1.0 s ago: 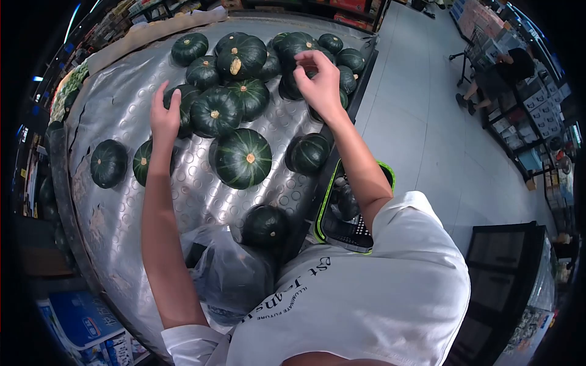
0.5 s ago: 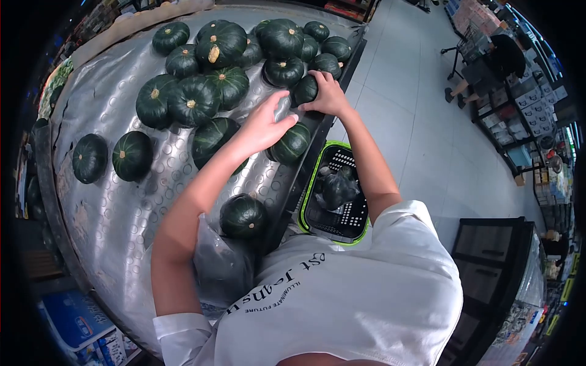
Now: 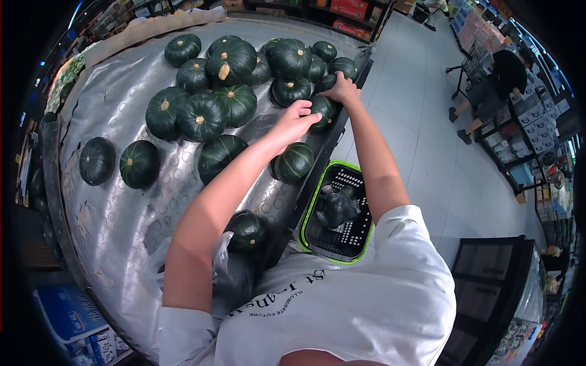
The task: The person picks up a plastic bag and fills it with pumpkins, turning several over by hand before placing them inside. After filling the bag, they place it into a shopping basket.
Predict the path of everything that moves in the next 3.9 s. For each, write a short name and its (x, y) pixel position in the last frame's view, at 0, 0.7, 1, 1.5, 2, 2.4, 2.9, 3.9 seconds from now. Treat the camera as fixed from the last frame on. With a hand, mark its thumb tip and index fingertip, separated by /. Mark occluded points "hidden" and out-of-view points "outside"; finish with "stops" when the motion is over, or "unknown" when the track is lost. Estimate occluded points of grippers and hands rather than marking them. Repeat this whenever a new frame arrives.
dark green pumpkin: (330, 86) (288, 134) (202, 254) (165, 312) (152, 309) (171, 318) (191, 327) (178, 297)
clear plastic bag of pumpkins: (229, 276) (229, 276) (229, 276) (229, 276) (215, 286) (208, 309) (197, 312) (203, 292)
left hand: (320, 114)/(311, 104) (265, 95)/(294, 109) (184, 170)/(235, 214) (136, 271)/(157, 242) (199, 309)/(194, 308) (160, 329)/(164, 328) (160, 326)/(159, 325) (151, 292)/(156, 308)
right hand: (318, 97)/(337, 75) (286, 159)/(312, 85) (247, 243)/(227, 114) (182, 267)/(154, 247) (150, 284)/(129, 254) (188, 326)/(153, 300) (210, 328)/(174, 316) (189, 311)/(162, 290)

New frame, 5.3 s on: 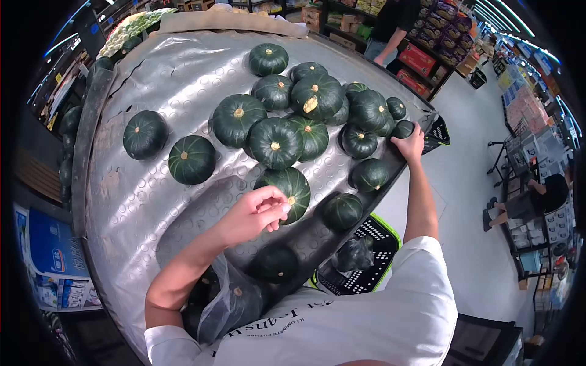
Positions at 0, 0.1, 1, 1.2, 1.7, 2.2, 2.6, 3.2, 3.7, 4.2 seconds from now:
dark green pumpkin: hidden hidden (196, 328) (196, 328) (196, 328) (196, 328) (196, 328) (197, 347) outside outside
striped green pumpkin: (404, 131) (409, 135) (189, 274) (167, 279) (181, 298) (179, 302) (179, 302) (184, 304) outside outside
clear plastic bag of pumpkins: (223, 300) (223, 300) (223, 300) (223, 300) (225, 294) (213, 297) (221, 294) (214, 293) (248, 363) outside
left hand: (288, 207)/(288, 209) (284, 204)/(289, 202) (175, 271)/(210, 297) (154, 285)/(177, 287) (169, 285)/(167, 278) (149, 293)/(150, 299) (165, 298)/(163, 304) (135, 305)/(146, 326) outside outside
right hand: (394, 139)/(416, 121) (397, 138)/(423, 126) (207, 320)/(166, 223) (161, 300)/(146, 249) (178, 309)/(158, 274) (192, 295)/(179, 256) (204, 297)/(222, 270) (234, 279)/(236, 289) outside outside

